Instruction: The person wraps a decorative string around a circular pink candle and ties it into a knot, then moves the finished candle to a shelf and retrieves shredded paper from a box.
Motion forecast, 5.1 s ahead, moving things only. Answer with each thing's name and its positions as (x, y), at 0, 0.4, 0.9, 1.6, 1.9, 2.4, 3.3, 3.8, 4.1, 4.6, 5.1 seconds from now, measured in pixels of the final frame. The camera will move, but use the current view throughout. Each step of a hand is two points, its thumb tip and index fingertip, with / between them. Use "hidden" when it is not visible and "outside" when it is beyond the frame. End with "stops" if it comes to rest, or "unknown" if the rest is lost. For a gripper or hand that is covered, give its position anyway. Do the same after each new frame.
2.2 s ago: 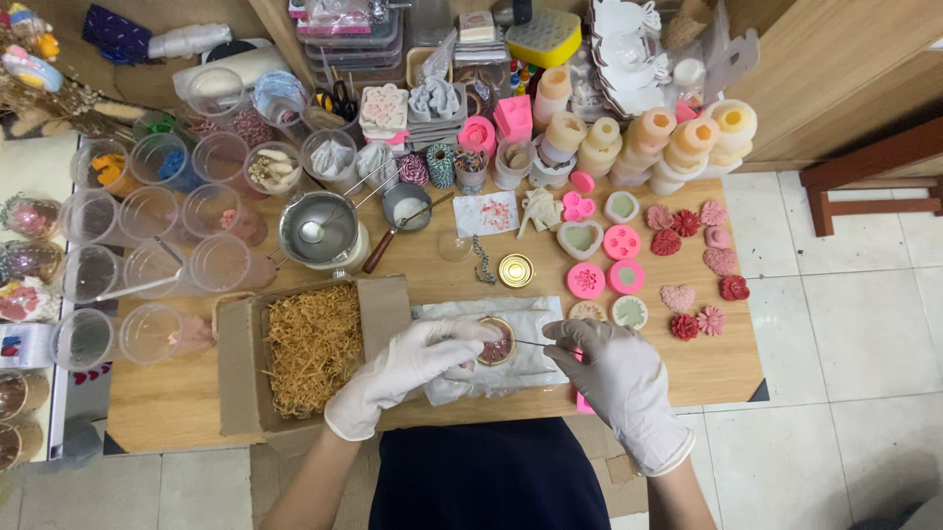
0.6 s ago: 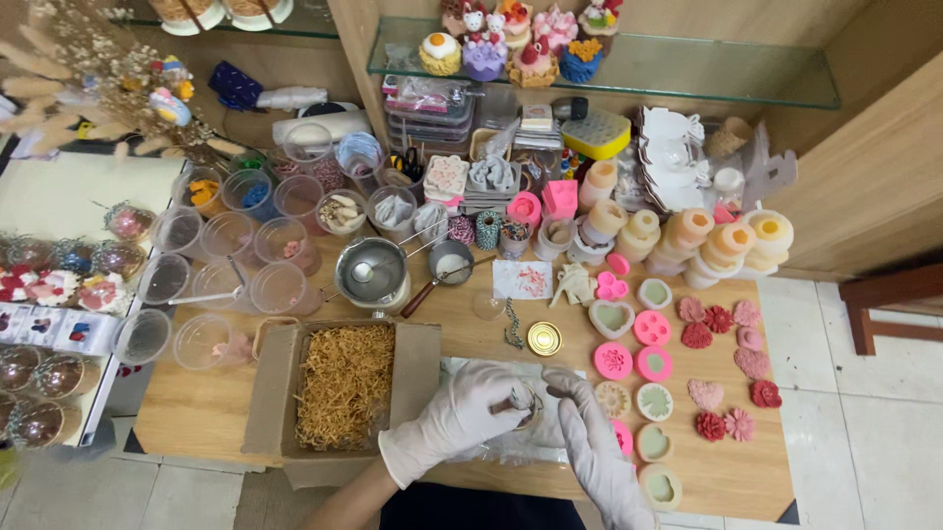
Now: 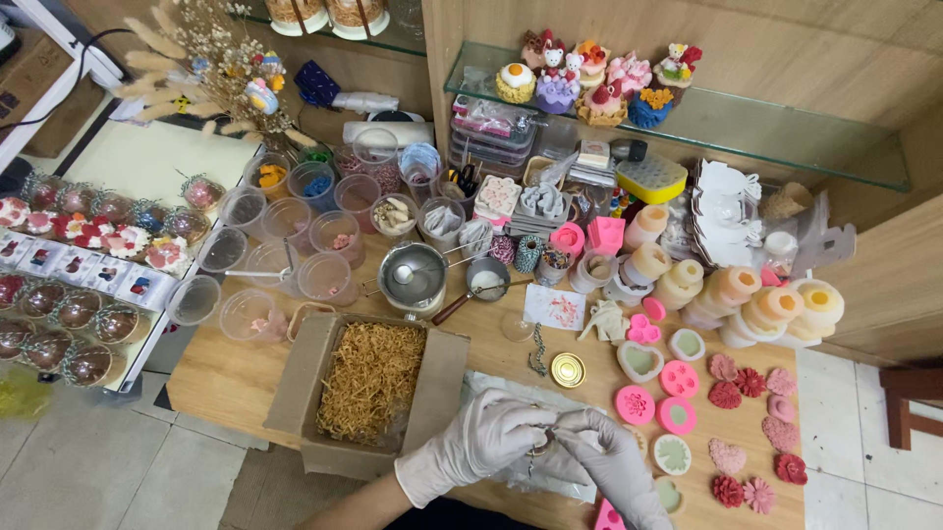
left hand: (531, 444)/(540, 438) (468, 441)/(474, 431) (468, 440)/(468, 433) (468, 452)/(492, 434) (511, 465)/(510, 428) (517, 449)/(519, 445) (542, 433)/(540, 423) (541, 443)/(544, 439) (539, 442)/(543, 438) (538, 429)/(540, 424) (544, 436)/(541, 428)
right hand: (562, 442)/(558, 430) (601, 437)/(600, 429) (623, 450)/(623, 440) (601, 460)/(607, 417) (574, 460)/(579, 442) (577, 461)/(574, 451) (567, 435)/(570, 413) (560, 427)/(561, 411) (554, 440)/(552, 429) (560, 429)/(559, 429) (561, 444)/(568, 419)

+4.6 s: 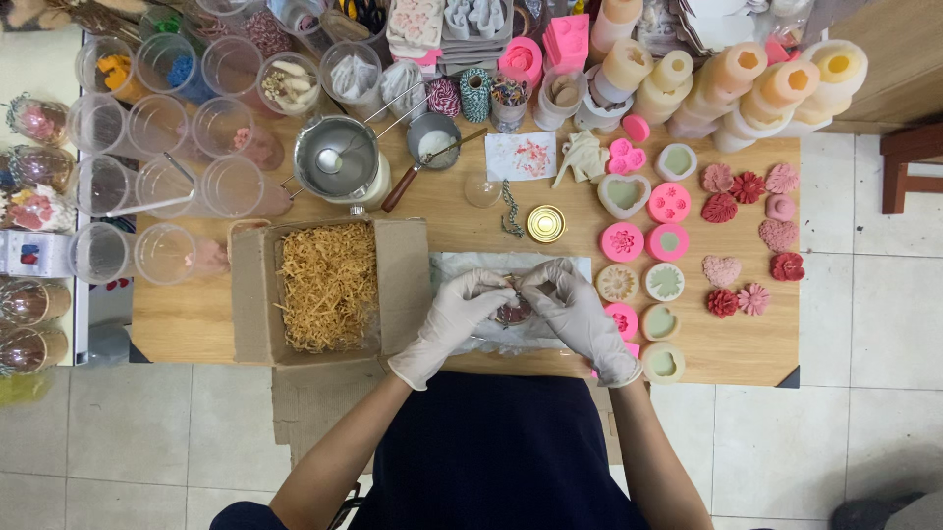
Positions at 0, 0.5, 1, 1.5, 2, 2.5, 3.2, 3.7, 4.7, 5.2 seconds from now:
pink candle in clear dome with gold base: (511, 303) (511, 303) (511, 303) (511, 303) (511, 303) (514, 303) (515, 302) (490, 287) outside outside
green and white twine piece: (516, 293) (516, 295) (514, 294) (520, 293) (521, 301) (518, 303) (520, 304) (492, 288) outside outside
left hand: (503, 294)/(506, 287) (510, 301)/(507, 292) (513, 303)/(505, 296) (513, 306)/(516, 298) (503, 314)/(493, 308) (510, 340)/(503, 281) (516, 343)/(509, 275) (486, 332)/(470, 274) outside outside
right hand: (525, 292)/(524, 292) (527, 309)/(530, 282) (520, 304)/(526, 292) (528, 295)/(525, 286) (555, 301)/(555, 287) (507, 324)/(516, 282) (516, 332)/(519, 291) (508, 310)/(502, 260) (301, 259)/(281, 205) unknown

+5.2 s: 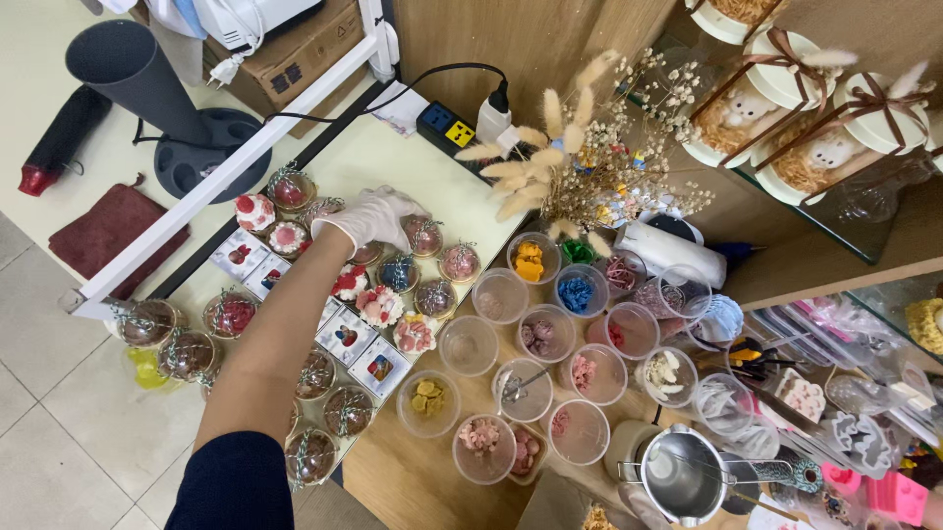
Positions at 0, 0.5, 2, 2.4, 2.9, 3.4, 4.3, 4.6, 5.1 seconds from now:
left hand: (407, 255)/(428, 214) (399, 234)/(426, 196) outside outside outside outside outside outside outside

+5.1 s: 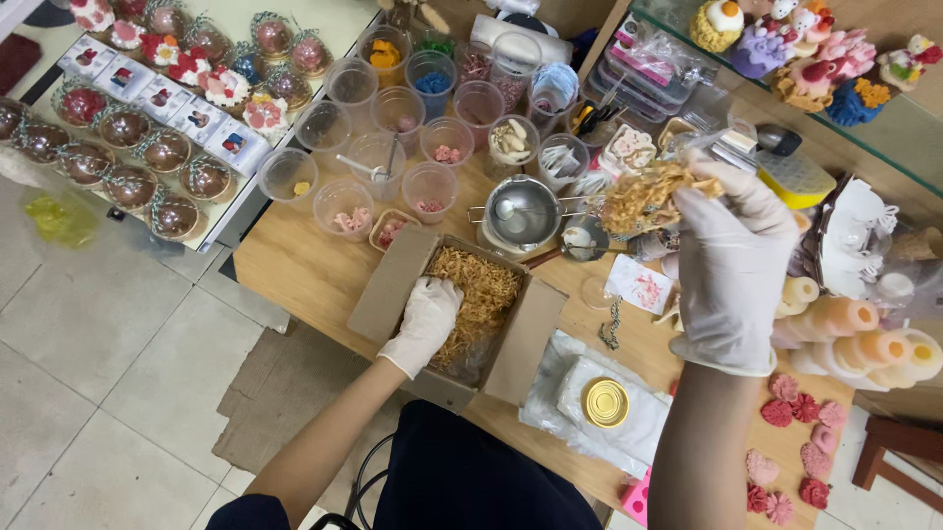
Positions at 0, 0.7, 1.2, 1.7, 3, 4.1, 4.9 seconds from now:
clump of tan shredded paper: (648, 196) (645, 351) (666, 416) (703, 418) hidden (693, 413) (644, 405)
left hand: (452, 301)/(451, 300) (634, 323)/(654, 325) (663, 386)/(683, 380) (694, 388)/(707, 358) (712, 350)/(757, 369) (677, 356)/(703, 378) (637, 402)/(634, 388)
right hand: (681, 194)/(694, 167) (654, 361)/(672, 335) (663, 426)/(679, 397) (704, 414)/(765, 383) (719, 414)/(762, 366) (697, 421)/(717, 400) (652, 421)/(653, 414)

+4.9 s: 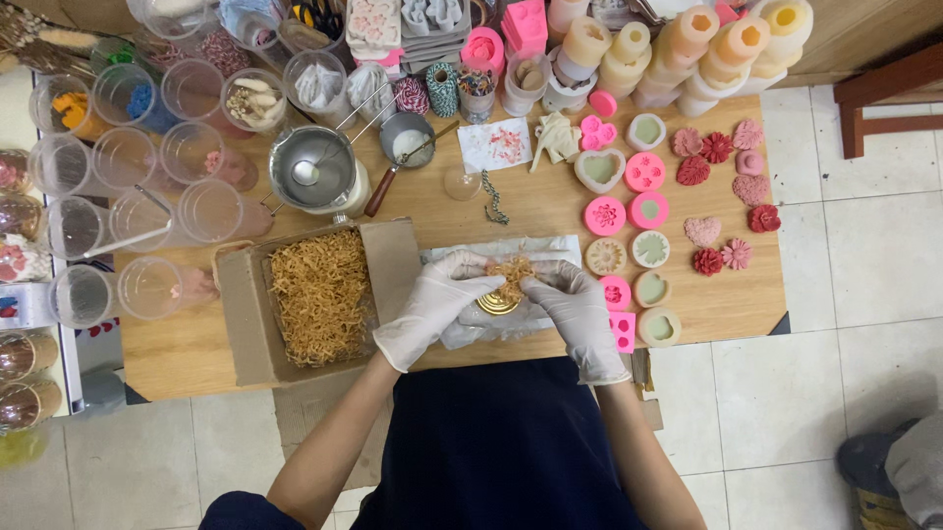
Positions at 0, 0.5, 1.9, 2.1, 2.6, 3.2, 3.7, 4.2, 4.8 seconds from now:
clump of tan shredded paper: (511, 275) (499, 289) (505, 290) (502, 291) (490, 292) (502, 292) (510, 289) (518, 284) (517, 286)
left hand: (496, 281)/(492, 267) (495, 314)/(481, 281) (498, 313)/(494, 294) (494, 310)/(489, 275) (495, 309)/(493, 280) (500, 293)/(497, 279) (506, 297)/(504, 282) (510, 311)/(506, 288) (509, 306)/(506, 290)
right hand: (528, 283)/(530, 273) (511, 294)/(513, 284) (523, 299)/(529, 283) (522, 304)/(525, 278) (503, 300)/(499, 288) (511, 302)/(506, 283) (513, 298)/(512, 279) (521, 298)/(529, 269) (517, 301)/(527, 272)

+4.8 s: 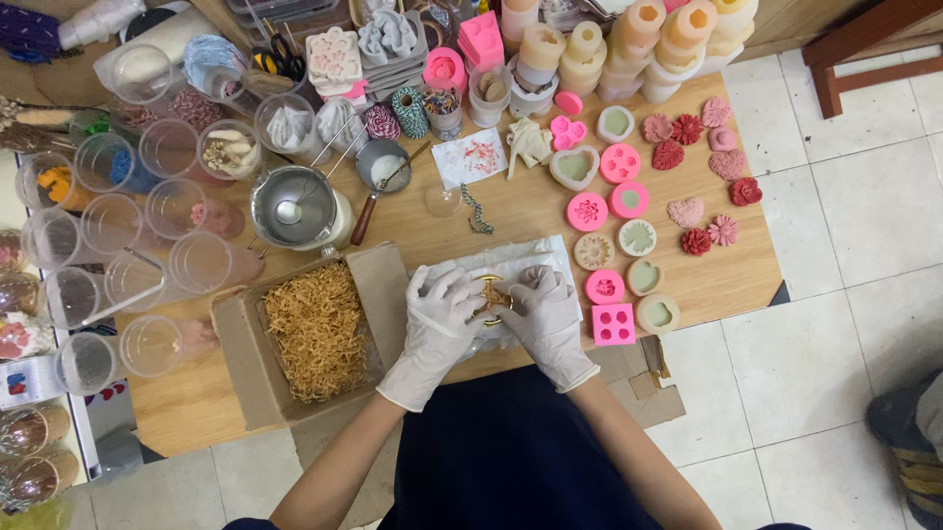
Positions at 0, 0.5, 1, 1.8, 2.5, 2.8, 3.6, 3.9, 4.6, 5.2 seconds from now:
round gold base tray: (492, 299) (494, 296) (476, 298) (476, 298) (476, 298) (476, 298) (465, 299) (460, 295) (470, 299) (481, 296)
clump of tan shredded paper: (494, 297) (505, 294) (508, 296) (508, 296) hidden hidden (493, 299) (503, 291) (527, 270) (526, 256)
light pink wax heart: (685, 212) (685, 212) (685, 212) (677, 211) (462, 302) (460, 299) (691, 219) (680, 202) (695, 196) (695, 196)
left hand: (488, 318)/(483, 303) (505, 315)/(499, 293) (650, 379)/(662, 371) (552, 339)/(545, 317) (426, 340)/(416, 328) (419, 347)/(418, 333) (507, 306)/(502, 280) (559, 287)/(558, 255) (545, 274)/(539, 247) (531, 256)/(525, 227)
right hand: (495, 312)/(501, 283) (505, 307)/(510, 279) (655, 259)/(629, 238) (687, 207)/(693, 202) (476, 303)/(489, 290) (462, 301)/(471, 288) (689, 219)/(697, 214) (690, 199)/(697, 198) (758, 154)/(762, 148) (726, 116)/(732, 77)

